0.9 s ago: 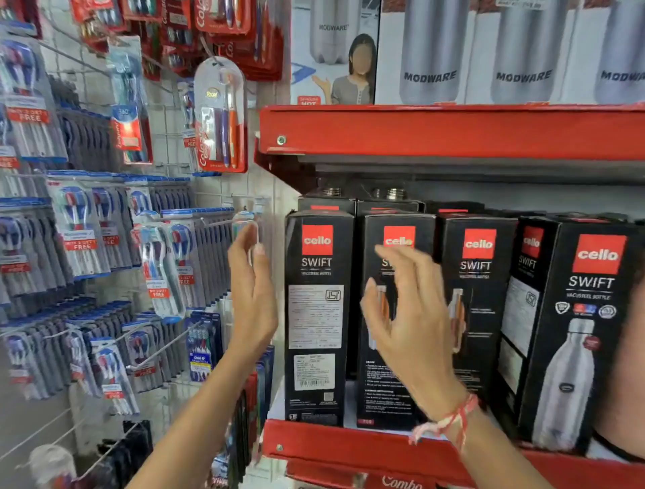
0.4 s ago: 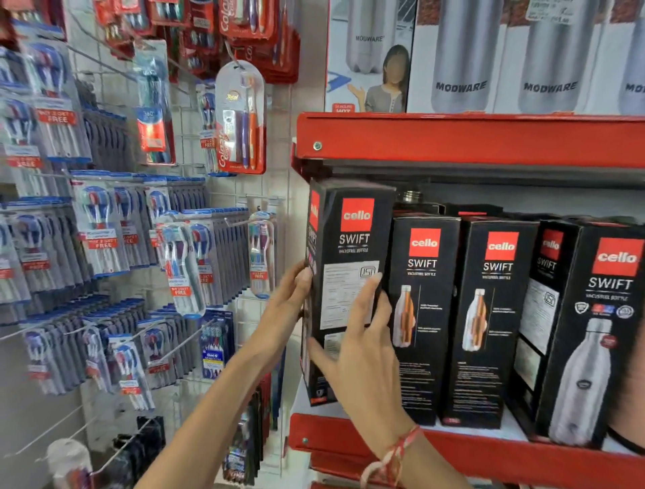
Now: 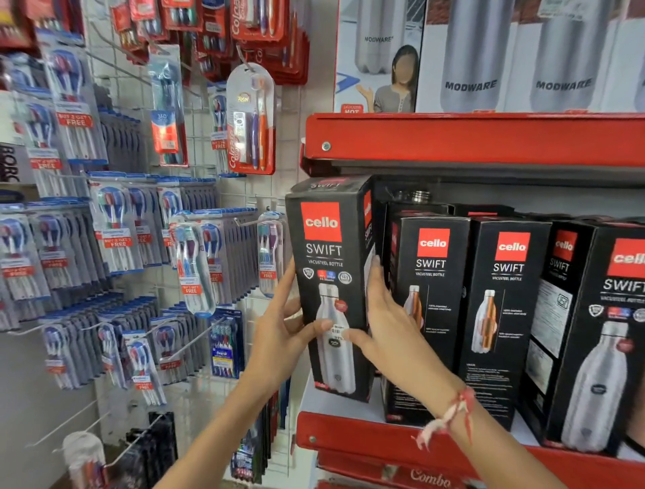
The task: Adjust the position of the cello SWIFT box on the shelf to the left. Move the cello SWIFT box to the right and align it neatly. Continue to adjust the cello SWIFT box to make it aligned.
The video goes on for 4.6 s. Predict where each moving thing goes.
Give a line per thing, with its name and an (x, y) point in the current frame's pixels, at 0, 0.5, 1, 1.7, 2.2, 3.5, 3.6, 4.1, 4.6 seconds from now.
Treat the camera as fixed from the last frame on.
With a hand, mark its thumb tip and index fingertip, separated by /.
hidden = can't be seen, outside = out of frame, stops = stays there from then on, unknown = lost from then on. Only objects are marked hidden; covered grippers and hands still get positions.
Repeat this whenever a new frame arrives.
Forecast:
black cello SWIFT box with price sticker: (332, 288) (350, 313) (353, 316) stops
black cello SWIFT bottle box: (500, 324) (500, 324) (500, 324) (500, 324) (500, 324) (531, 316) (523, 319) (518, 329) (514, 330)
left hand: (329, 325)/(299, 262) (342, 337)/(319, 275) (362, 323)/(326, 280) (427, 327)/(398, 265) (419, 326)/(397, 279) (548, 371)/(501, 295) (531, 364)/(488, 296) (502, 361)/(465, 302) (387, 323)/(372, 300)
right hand: (339, 325)/(378, 248) (364, 326)/(380, 277) (387, 325)/(456, 275) (461, 316)/(483, 235) (444, 318)/(486, 249) (553, 346)/(577, 270) (544, 342)/(567, 274) (542, 337)/(580, 272) (418, 348)/(417, 297)

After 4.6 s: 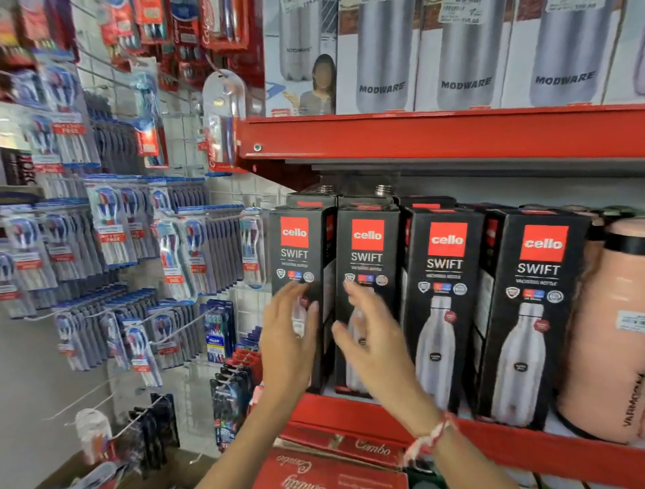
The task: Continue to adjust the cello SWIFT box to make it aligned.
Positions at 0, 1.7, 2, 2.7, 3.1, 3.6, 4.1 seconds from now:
black cello SWIFT bottle box: (527, 318) (527, 318) (527, 318) (527, 318) (527, 318) (522, 317) (508, 316)
left hand: (316, 303)/(307, 284) (322, 338)/(330, 345) (332, 344)/(346, 347) (411, 356)/(393, 354) (429, 361)/(433, 404) (519, 371)/(532, 411) (524, 383)/(518, 416)

